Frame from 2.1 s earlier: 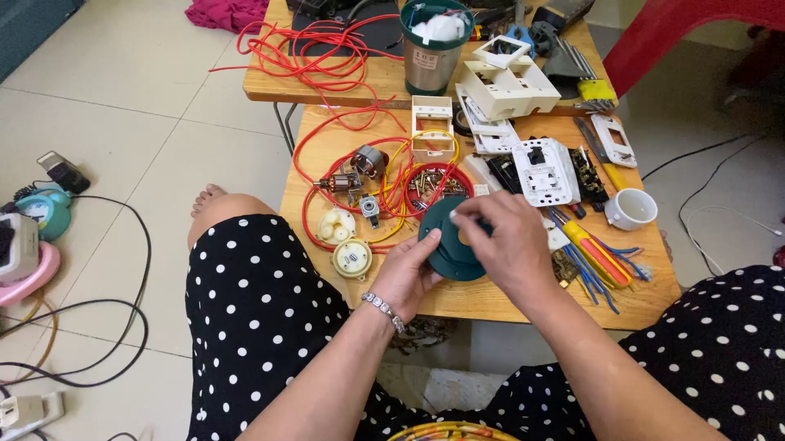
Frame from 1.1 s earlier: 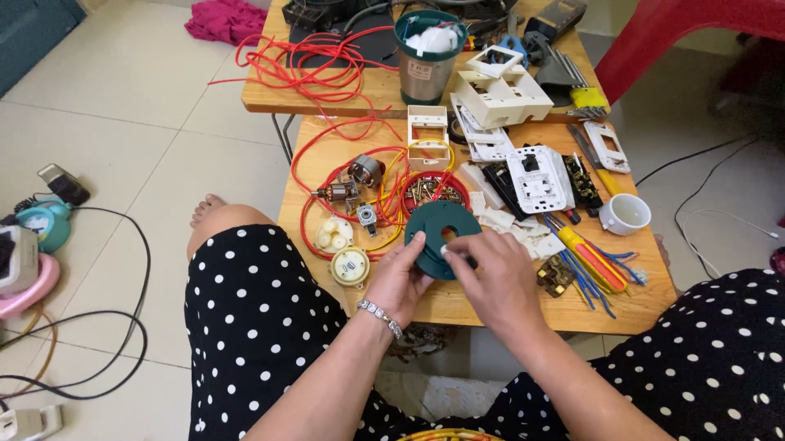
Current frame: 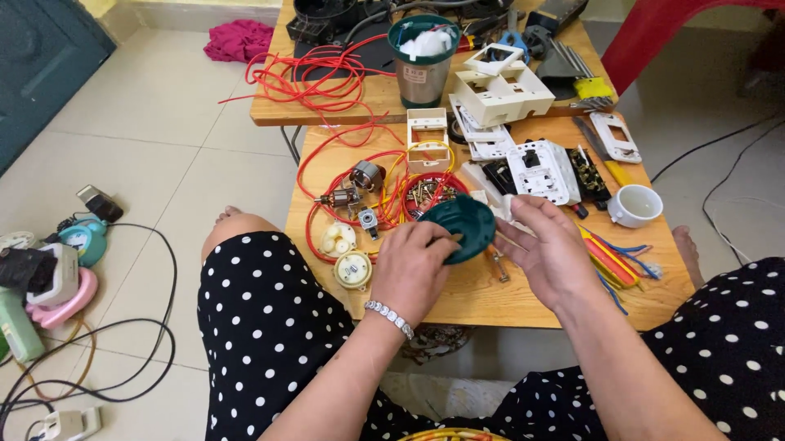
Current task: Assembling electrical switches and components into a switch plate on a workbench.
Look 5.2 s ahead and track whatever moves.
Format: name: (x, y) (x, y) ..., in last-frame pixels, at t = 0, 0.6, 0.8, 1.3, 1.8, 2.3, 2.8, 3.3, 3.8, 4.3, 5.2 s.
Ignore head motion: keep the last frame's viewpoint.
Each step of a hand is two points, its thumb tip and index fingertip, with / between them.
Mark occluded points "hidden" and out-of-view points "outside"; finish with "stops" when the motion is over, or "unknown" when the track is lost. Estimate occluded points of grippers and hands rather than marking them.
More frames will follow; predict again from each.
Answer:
round dark green plastic cover: (457, 229) (464, 229) (463, 230) (472, 235) (470, 239) (467, 234) (462, 230) (468, 234) (467, 239) (466, 237) (308, 133)
small white cleaning wipe: (509, 206) (488, 220) (493, 215) (473, 217) (465, 220) (479, 241) (451, 243) (457, 224) (473, 233) (466, 258) (464, 212)
left hand: (446, 263)/(455, 248) (428, 213)/(425, 200) (441, 235)/(435, 213) (454, 238)/(452, 218) (450, 230)/(456, 221) (448, 230)/(449, 213) (438, 223)/(444, 211) (444, 227)/(454, 220) (446, 233)/(448, 219) (444, 234)/(444, 216) (297, 148)/(288, 150)
right hand: (513, 200)/(513, 198) (489, 222)/(494, 211) (500, 218)/(502, 212) (494, 233)/(474, 220) (490, 250)/(464, 226) (493, 264)/(475, 253) (488, 264)/(459, 256) (484, 256)/(457, 234) (492, 257)/(476, 231) (478, 267)/(469, 256) (468, 212)/(467, 210)

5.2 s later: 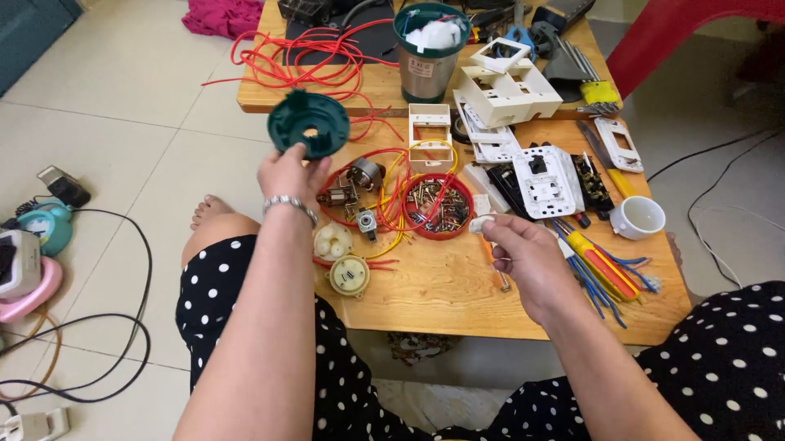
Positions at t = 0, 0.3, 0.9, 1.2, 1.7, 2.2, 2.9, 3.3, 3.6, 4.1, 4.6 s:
round dark green plastic cover: (309, 126) (324, 130) (341, 138) stops
small white cleaning wipe: (480, 224) (469, 217) (510, 215) (540, 222) (555, 228) (562, 241) (527, 264) (465, 256) (472, 251) (482, 243) (492, 235)
white switch plate with black switch: (543, 181) (543, 181) (543, 181) (543, 181) (549, 182) (532, 189) (471, 271) (469, 275) (468, 274) (465, 275) (470, 266)
left hand: (298, 143)/(288, 143) (309, 153)/(292, 148) (315, 147)/(300, 130) (370, 157)/(373, 128) (459, 236)/(468, 211) (460, 257)/(458, 239) (441, 284)/(438, 269) (439, 287)/(436, 274) (439, 286)/(436, 275) (439, 284)/(438, 272) (438, 277)/(434, 264)
right hand: (484, 226)/(482, 222) (474, 218)/(472, 216) (515, 213)/(514, 211) (545, 218)/(541, 208) (563, 205)/(558, 228) (563, 215)/(563, 229) (524, 277)/(527, 247) (469, 263)/(463, 250) (467, 265)/(463, 258) (463, 264)/(468, 261) (492, 244)/(496, 234)

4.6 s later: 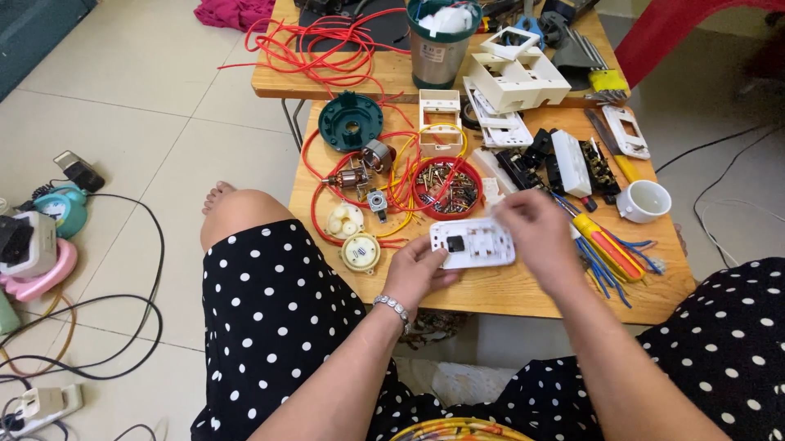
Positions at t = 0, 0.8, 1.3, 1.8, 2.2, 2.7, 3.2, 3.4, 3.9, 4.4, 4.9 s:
left hand: (442, 250)/(439, 239) (444, 256)/(431, 228) (443, 256)/(426, 227) (447, 257)/(432, 221) (444, 262)/(433, 219) (442, 266)/(435, 220) stops
right hand: (496, 216)/(500, 207) (506, 241)/(505, 236) (506, 250)/(507, 246) (505, 250)/(506, 243) (499, 252)/(503, 250) (482, 258)/(485, 260) (495, 253)/(499, 251) (490, 254)/(494, 251) (459, 262)/(457, 263) (464, 257)/(465, 256) (461, 260)/(462, 257)

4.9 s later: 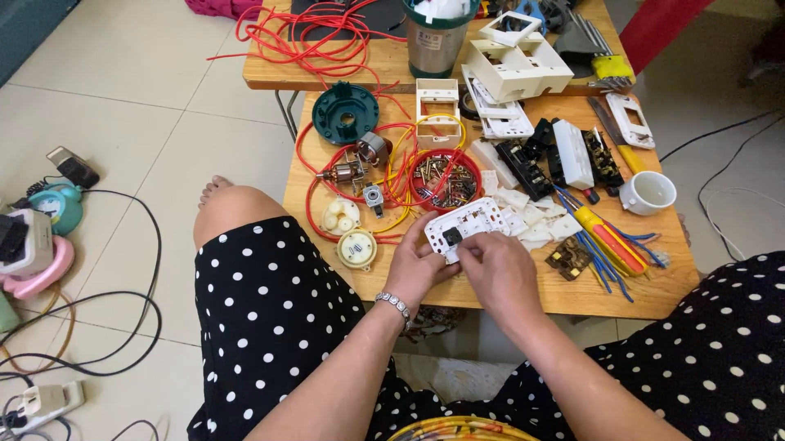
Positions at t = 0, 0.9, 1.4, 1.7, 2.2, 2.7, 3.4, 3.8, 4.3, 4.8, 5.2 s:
white switch plate with black switch: (466, 229) (467, 231) (465, 233) (465, 232) (465, 232) (469, 231) (469, 230) (468, 231) (448, 239) (457, 239) (467, 238)
right hand: (462, 253)/(462, 250) (495, 231)/(498, 230) (481, 225)/(482, 225) (476, 226)/(480, 225) (481, 220)/(484, 222) (504, 226)/(506, 222) (484, 238)/(488, 236) (487, 222)/(490, 221) (450, 221)/(452, 223) (462, 221)/(461, 219) (466, 218)/(465, 216)

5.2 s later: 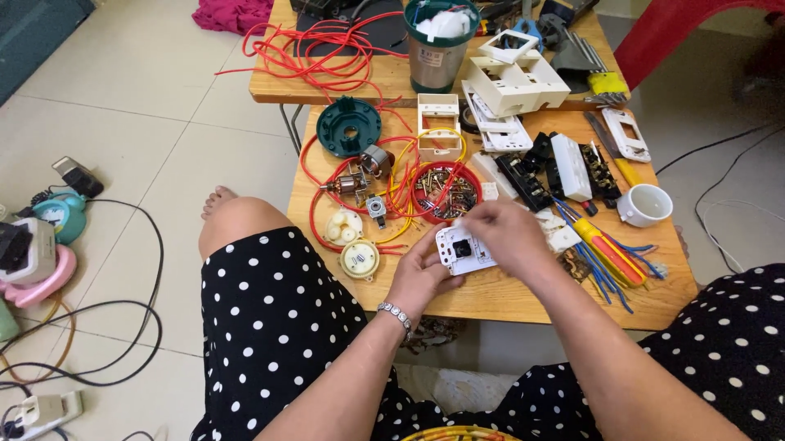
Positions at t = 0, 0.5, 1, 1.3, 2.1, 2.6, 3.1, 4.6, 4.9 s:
small white cleaning wipe: (459, 223) (476, 213) (493, 203) (493, 206) (467, 222) (481, 215) (478, 216) hidden hidden
white switch plate with black switch: (467, 249) (453, 250) (479, 238) (479, 245) (470, 252) (475, 250) (475, 251) (485, 283) (486, 249)
left hand: (445, 271)/(440, 225) (445, 272)/(439, 226) (452, 259)/(441, 235) (454, 260)/(446, 240) (455, 261)/(450, 236) (456, 262)/(451, 237) (457, 264)/(451, 239) (452, 248)/(451, 240) (448, 230)/(453, 246)
right hand: (467, 228)/(466, 227) (459, 231)/(462, 232) (498, 205)/(499, 201) (499, 206)/(496, 204) (474, 230)/(474, 222) (485, 222)/(491, 217) (482, 223)/(487, 219) (492, 261)/(488, 258) (497, 240)/(494, 228)

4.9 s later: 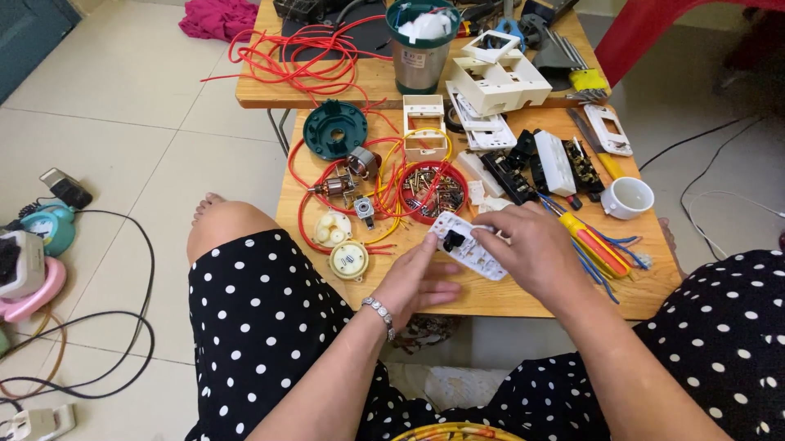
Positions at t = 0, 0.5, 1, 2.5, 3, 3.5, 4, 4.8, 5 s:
white switch plate with black switch: (470, 246) (448, 246) (451, 242) (438, 256) (435, 257) (442, 256) (450, 247) stops
left hand: (432, 228)/(439, 245) (422, 236)/(430, 235) (430, 244)/(437, 243) (443, 263)/(446, 255) (445, 264)/(447, 254) (444, 275)/(449, 255) stops
right hand: (480, 237)/(477, 224) (465, 265)/(451, 245) (478, 240)/(480, 232) (434, 240)/(436, 234) (432, 245)/(435, 243) (439, 245)/(440, 238) (447, 264)/(447, 259) (445, 274)/(441, 269) (467, 263)/(465, 256)

